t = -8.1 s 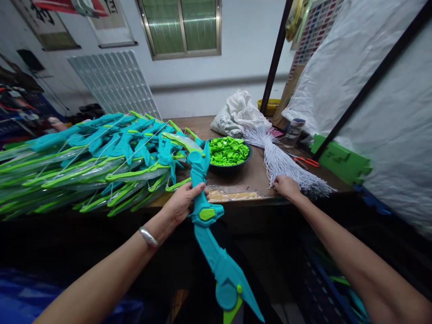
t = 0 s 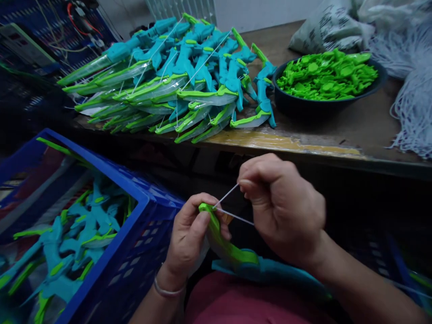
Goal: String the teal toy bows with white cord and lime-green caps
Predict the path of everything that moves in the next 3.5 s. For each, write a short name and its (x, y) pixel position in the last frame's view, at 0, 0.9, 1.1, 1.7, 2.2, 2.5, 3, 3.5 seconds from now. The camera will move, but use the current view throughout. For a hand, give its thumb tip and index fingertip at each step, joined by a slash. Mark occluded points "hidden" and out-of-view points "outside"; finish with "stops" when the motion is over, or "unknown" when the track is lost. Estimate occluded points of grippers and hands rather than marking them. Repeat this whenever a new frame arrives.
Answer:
teal and lime toy bow: (287, 275) (277, 246) (275, 247) (275, 251) (279, 254) (266, 255) (268, 261) (272, 262)
white cord: (240, 218) (342, 237) (348, 245) (354, 246) (360, 251) (343, 243) (345, 240) (357, 247)
left hand: (208, 208)/(215, 200) (219, 195)/(224, 196) (220, 194)/(223, 199) (223, 193)/(224, 201) (226, 193)/(222, 203) (224, 192)/(224, 205) (228, 191)/(228, 204) (229, 191)/(230, 202)
right hand: (246, 178)/(242, 189) (218, 192)/(229, 199) (216, 190)/(228, 197) (230, 198)/(225, 202) (228, 193)/(228, 199) (232, 203)/(225, 204) (233, 205)/(229, 204) (236, 199)/(228, 197)

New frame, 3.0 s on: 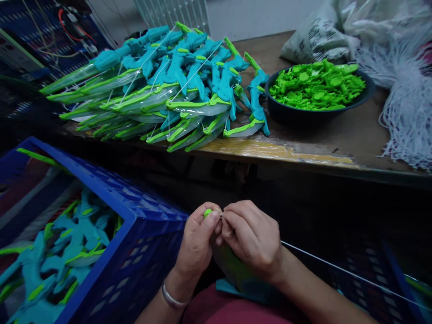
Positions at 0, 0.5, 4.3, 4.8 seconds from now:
white cord: (344, 271) (358, 280) hidden hidden
right hand: (224, 226)/(220, 224) (228, 219)/(220, 217) (381, 145)/(382, 147) unknown

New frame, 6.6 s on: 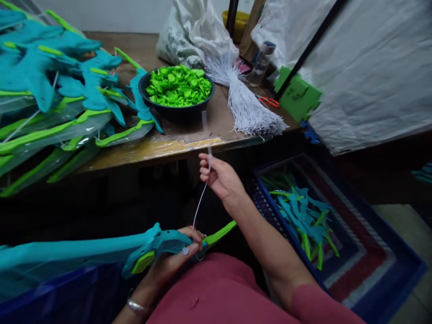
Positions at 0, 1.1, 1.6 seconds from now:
teal and lime toy bow: (143, 255) (55, 277) (96, 256)
white cord: (201, 196) (251, 191) (214, 200)
left hand: (196, 243)/(199, 243) (145, 236)/(143, 235) (164, 230)/(160, 231)
right hand: (202, 154)/(201, 157) (288, 150)/(285, 141) (217, 200)/(214, 202)

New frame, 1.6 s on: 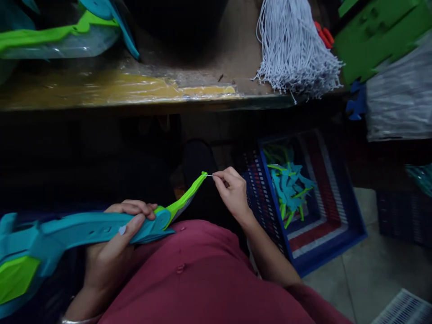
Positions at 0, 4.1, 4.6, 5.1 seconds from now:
teal and lime toy bow: (19, 268) hidden hidden (161, 270)
white cord: (211, 176) (173, 268) (182, 282) hidden
right hand: (216, 176)/(211, 177) outside unknown

